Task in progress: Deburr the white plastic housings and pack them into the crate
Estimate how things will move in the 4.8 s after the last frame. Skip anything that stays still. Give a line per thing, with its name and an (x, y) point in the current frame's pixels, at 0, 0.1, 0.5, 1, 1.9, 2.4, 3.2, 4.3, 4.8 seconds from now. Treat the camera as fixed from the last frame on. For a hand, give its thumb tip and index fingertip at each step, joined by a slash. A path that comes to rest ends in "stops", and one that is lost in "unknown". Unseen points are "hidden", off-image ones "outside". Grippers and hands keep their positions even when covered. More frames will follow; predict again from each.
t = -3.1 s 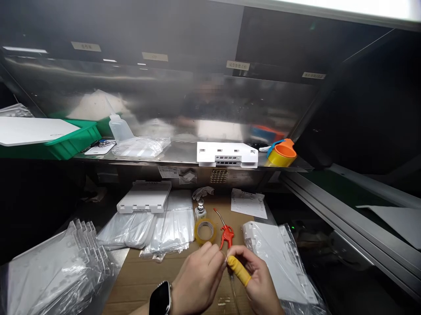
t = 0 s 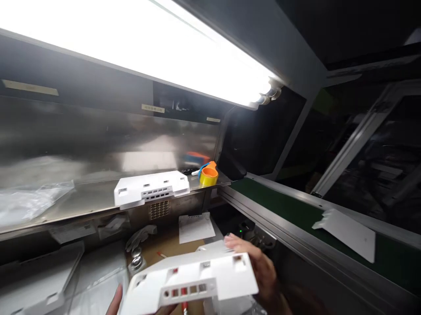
white plastic router housing: (189, 280) (157, 307) outside outside outside hidden outside outside outside
right hand: (247, 262)/(237, 252) (218, 283)/(210, 272) (177, 304)/(173, 285) (162, 310)/(160, 290) (136, 301)/(141, 290) (135, 301)/(135, 294) (135, 268)/(142, 259) stops

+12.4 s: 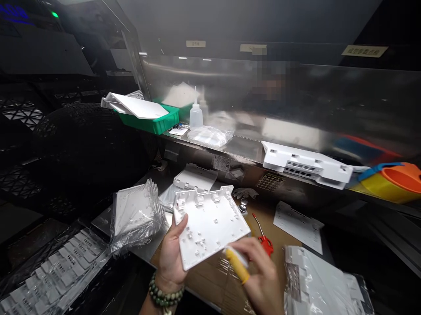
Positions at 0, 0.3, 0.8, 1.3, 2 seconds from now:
white plastic router housing: (209, 224) (193, 231) (196, 237) (209, 255) (215, 266)
small white wiping pad: (237, 255) (261, 242) (262, 235) (257, 220) hidden
left hand: (190, 216)/(196, 202) (161, 220)/(183, 205) (163, 229)/(177, 214) (173, 244)/(172, 224) (211, 262)/(209, 236)
right hand: (235, 255)/(231, 248) (264, 244)/(259, 236) (264, 238)/(258, 231) (261, 222)/(257, 217) (228, 248)/(225, 238)

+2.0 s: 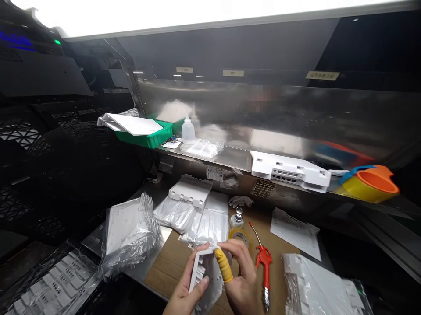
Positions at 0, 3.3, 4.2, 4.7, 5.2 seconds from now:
white plastic router housing: (207, 278) (205, 287) (285, 312) (261, 292) (240, 266)
left hand: (204, 274)/(203, 247) (189, 266)/(192, 266) (210, 233)/(209, 230) (209, 225)/(208, 224) (212, 230)/(212, 228)
right hand: (220, 258)/(217, 248) (253, 285)/(244, 280) outside (298, 313)/(281, 304) (255, 279)/(249, 276)

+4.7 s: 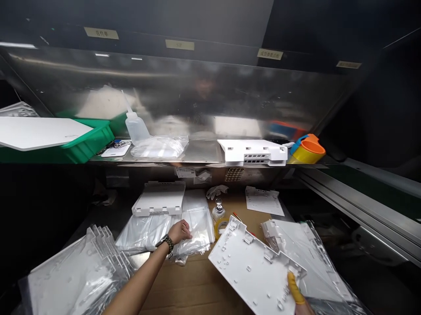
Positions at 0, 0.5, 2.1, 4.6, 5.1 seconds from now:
white plastic router housing: (255, 270) (232, 257) (228, 258) hidden hidden
left hand: (192, 228)/(191, 227) (197, 231)/(196, 229) (200, 227)/(214, 210) unknown
right hand: (286, 273)/(271, 269) (251, 264)/(242, 261) unknown

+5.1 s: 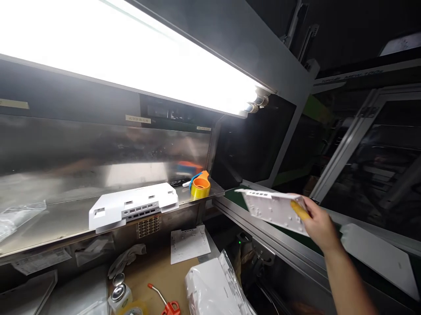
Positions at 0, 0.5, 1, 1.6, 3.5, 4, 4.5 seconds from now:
white plastic router housing: (275, 210) outside outside outside hidden outside outside
right hand: (290, 204)/(288, 197) outside outside outside outside outside outside

